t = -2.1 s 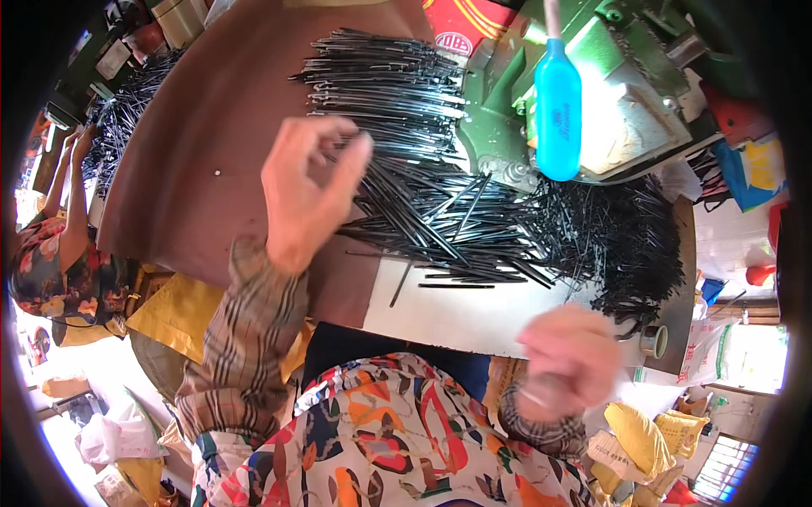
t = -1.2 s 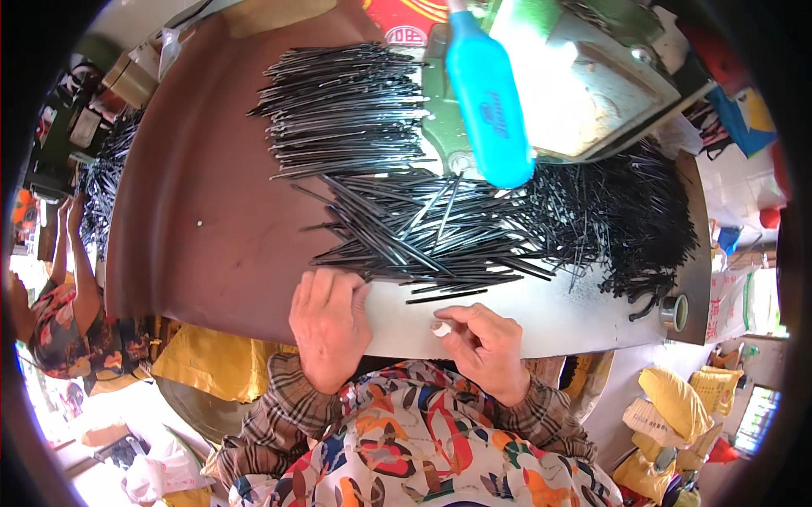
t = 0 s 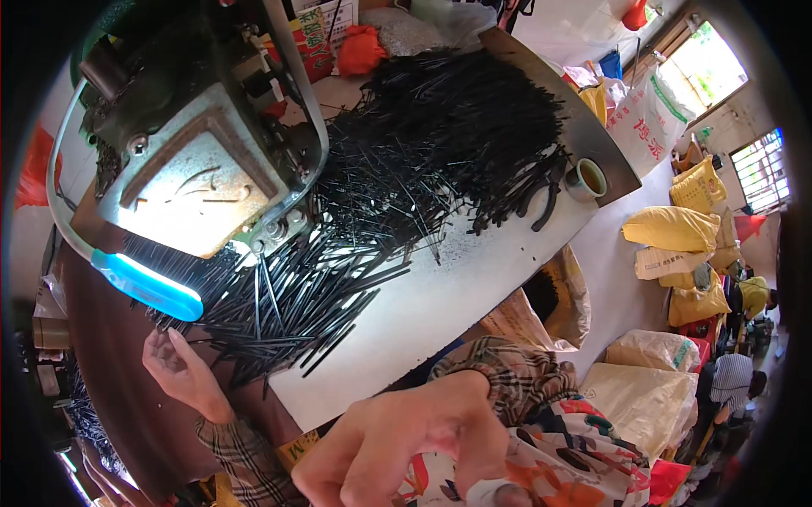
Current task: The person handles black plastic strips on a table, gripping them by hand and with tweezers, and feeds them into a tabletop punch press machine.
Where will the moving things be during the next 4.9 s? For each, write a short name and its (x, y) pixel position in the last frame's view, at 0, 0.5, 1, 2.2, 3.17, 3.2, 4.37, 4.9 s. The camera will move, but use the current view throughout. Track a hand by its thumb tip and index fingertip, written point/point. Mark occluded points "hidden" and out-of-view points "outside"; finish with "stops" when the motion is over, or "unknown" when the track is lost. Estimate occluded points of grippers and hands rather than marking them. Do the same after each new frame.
left hand: (168, 335)/(154, 331) (173, 332)/(159, 327) (174, 329)/(159, 326) (172, 328)/(157, 325) (172, 327)/(157, 324) (173, 327)/(158, 324) (183, 325)/(168, 323) (178, 325)/(165, 321)
right hand: (519, 500)/outside outside outside outside outside outside (475, 296)/(462, 290) (497, 322)/(497, 321)

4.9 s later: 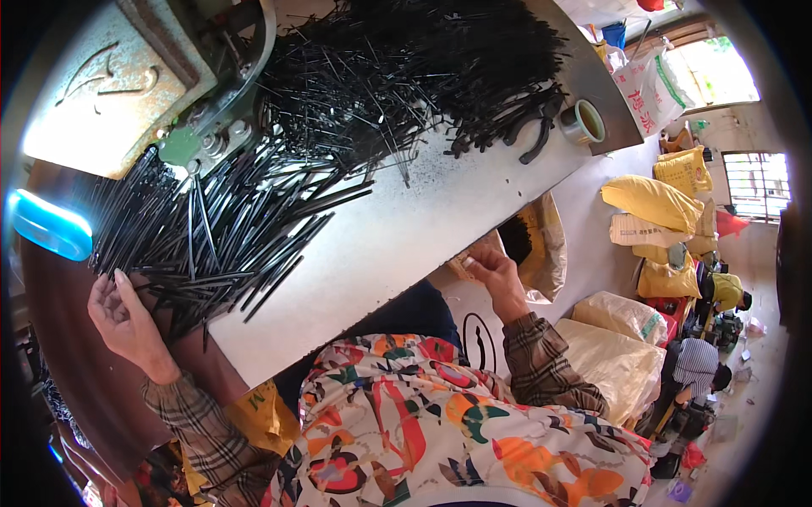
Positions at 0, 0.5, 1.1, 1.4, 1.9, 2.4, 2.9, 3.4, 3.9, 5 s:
open tan woven sack: (523, 247) (521, 242) (479, 266) stops
left hand: (118, 276)/(105, 274) (117, 279)/(107, 275) (115, 279)/(106, 277) (121, 284)/(113, 282) (126, 278)/(117, 276) (124, 280)/(117, 279) (126, 279)/(118, 279) (122, 279)/(114, 281) outside unknown
right hand: (467, 264)/(467, 263) (471, 258)/(459, 242) (509, 274)/(500, 260) (467, 201)/(462, 178) (421, 82)/(417, 75) (434, 70)/(415, 50) (385, 82)/(364, 69) (316, 64)/(309, 46) (377, 144)/(371, 122) (376, 137)/(377, 109)

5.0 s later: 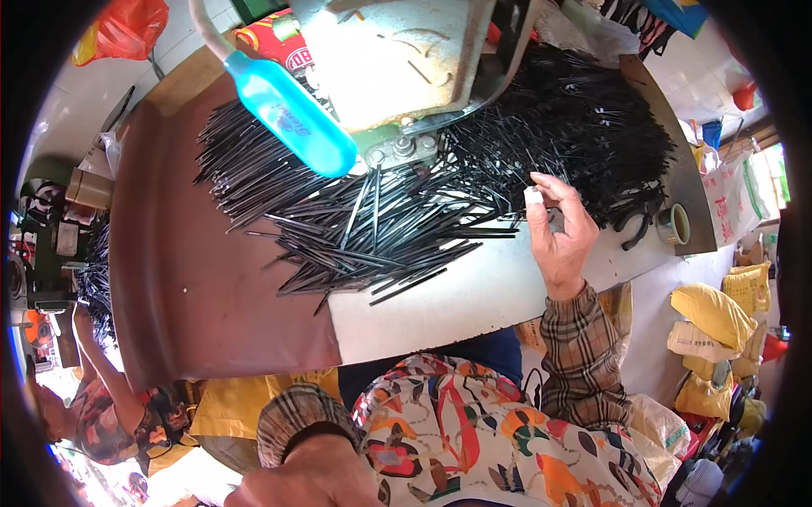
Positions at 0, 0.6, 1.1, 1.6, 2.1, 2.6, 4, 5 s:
left hand: outside (319, 380)/(345, 380) (347, 386)/(337, 380) (388, 370)/(386, 360) (396, 305)/(395, 297) (375, 311)/(382, 302) (376, 220)/(384, 203) (391, 240)/(394, 224)
right hand: (528, 196)/(535, 175) (611, 250)/(621, 238) (532, 266)/(542, 244) (512, 270)/(517, 243) (472, 286)/(477, 270) (520, 207)/(528, 194) (533, 239)/(538, 238) (449, 194)/(441, 184)

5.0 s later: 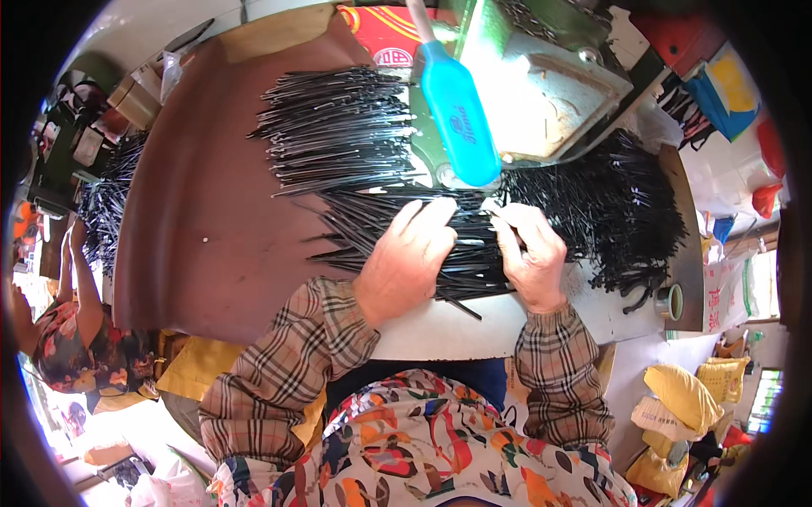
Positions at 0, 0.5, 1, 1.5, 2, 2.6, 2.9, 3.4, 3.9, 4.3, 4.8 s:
short black plastic strip: hidden hidden hidden hidden hidden (539, 265) (532, 285) (512, 305) (503, 313) stops
black plastic strip: hidden hidden hidden hidden (397, 196) (398, 200) (401, 200) (419, 197) (437, 195) (453, 180) (458, 183)
left hand: (438, 252)/(447, 238) (411, 215)/(417, 203) (419, 230)/(430, 220) (399, 217)/(411, 201) (383, 206)/(390, 194) (386, 206)/(394, 194) (388, 206)/(394, 195) (450, 324)/(454, 285) (421, 210)/(444, 185) (431, 192)/(434, 180) (440, 194)/(446, 180)
right hand: (501, 226)/(498, 215) (529, 208)/(524, 199) (546, 216)/(547, 206) (532, 209)/(531, 203) (480, 221)/(488, 230) (516, 266)/(523, 263) (529, 295)/(533, 285) (527, 310)/(532, 293) (524, 249)/(521, 243) (480, 201)/(470, 188) (485, 197)/(477, 182)

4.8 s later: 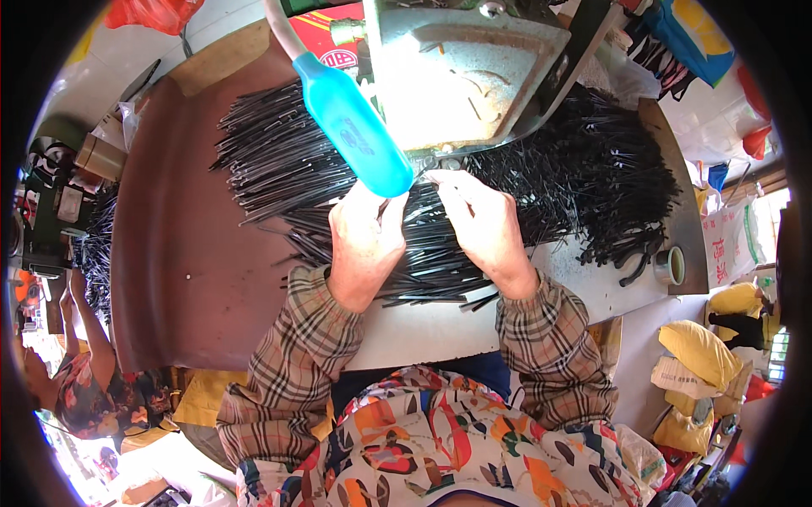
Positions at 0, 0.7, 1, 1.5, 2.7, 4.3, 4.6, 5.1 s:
black plastic strip: (416, 177) hidden hidden hidden hidden (354, 187) (350, 190) hidden
left hand: (399, 192)/(403, 177) (401, 188)/(420, 167) (402, 198)/(422, 168) (403, 199)/(424, 167) (420, 231)/(421, 223) (333, 197)/(336, 189) (322, 191)/(326, 185) (390, 200)/(391, 192)
right hand: (447, 187)/(436, 173) (447, 171)/(445, 168) (450, 173)/(449, 170) (448, 176)/(446, 172) (459, 213)/(444, 191) (444, 232)/(438, 228) (446, 221)/(436, 223) (453, 203)/(438, 203)

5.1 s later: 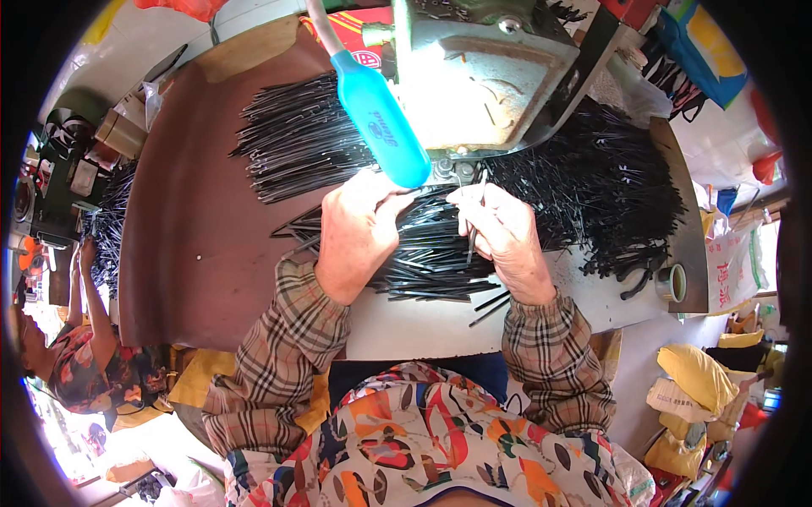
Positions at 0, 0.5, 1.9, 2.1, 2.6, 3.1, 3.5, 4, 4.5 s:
left hand: (405, 198)/(407, 191) (415, 186)/(419, 195) (425, 186)/(434, 167) (427, 185)/(436, 169) (426, 192)/(437, 176) (424, 182)/(432, 167) stops
right hand: (466, 205)/(452, 205) (458, 206)/(451, 218) (464, 191)/(454, 197) stops

